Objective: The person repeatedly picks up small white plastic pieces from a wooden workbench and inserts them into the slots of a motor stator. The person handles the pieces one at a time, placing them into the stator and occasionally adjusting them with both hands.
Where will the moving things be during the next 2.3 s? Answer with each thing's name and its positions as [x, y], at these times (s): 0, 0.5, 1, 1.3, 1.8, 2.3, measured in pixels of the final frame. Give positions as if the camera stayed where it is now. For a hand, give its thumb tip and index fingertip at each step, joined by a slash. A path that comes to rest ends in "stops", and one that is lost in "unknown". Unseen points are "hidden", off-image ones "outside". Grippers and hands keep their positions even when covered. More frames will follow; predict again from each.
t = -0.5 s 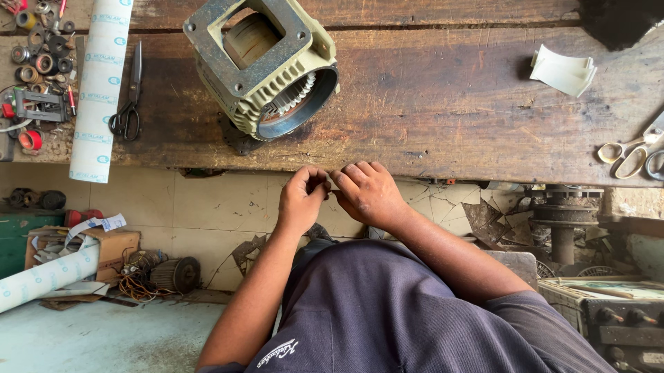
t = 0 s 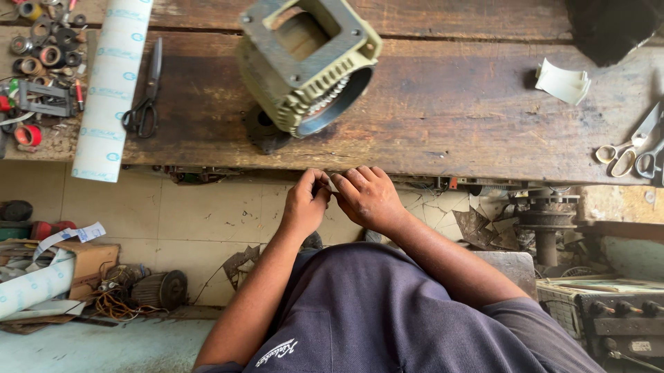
small white plastic piece: [332, 185] [313, 192] [318, 203] [322, 208] [324, 204] [349, 195]
left hand: [325, 189]/[326, 183] [310, 190]/[307, 187] [316, 196]/[315, 192] [321, 199]/[322, 196] [326, 197]/[327, 195] [333, 198]/[337, 182]
right hand: [339, 195]/[334, 177] [314, 208]/[313, 182] [316, 218]/[321, 194] [317, 220]/[325, 196] [323, 214]/[328, 197] [338, 201]/[348, 183]

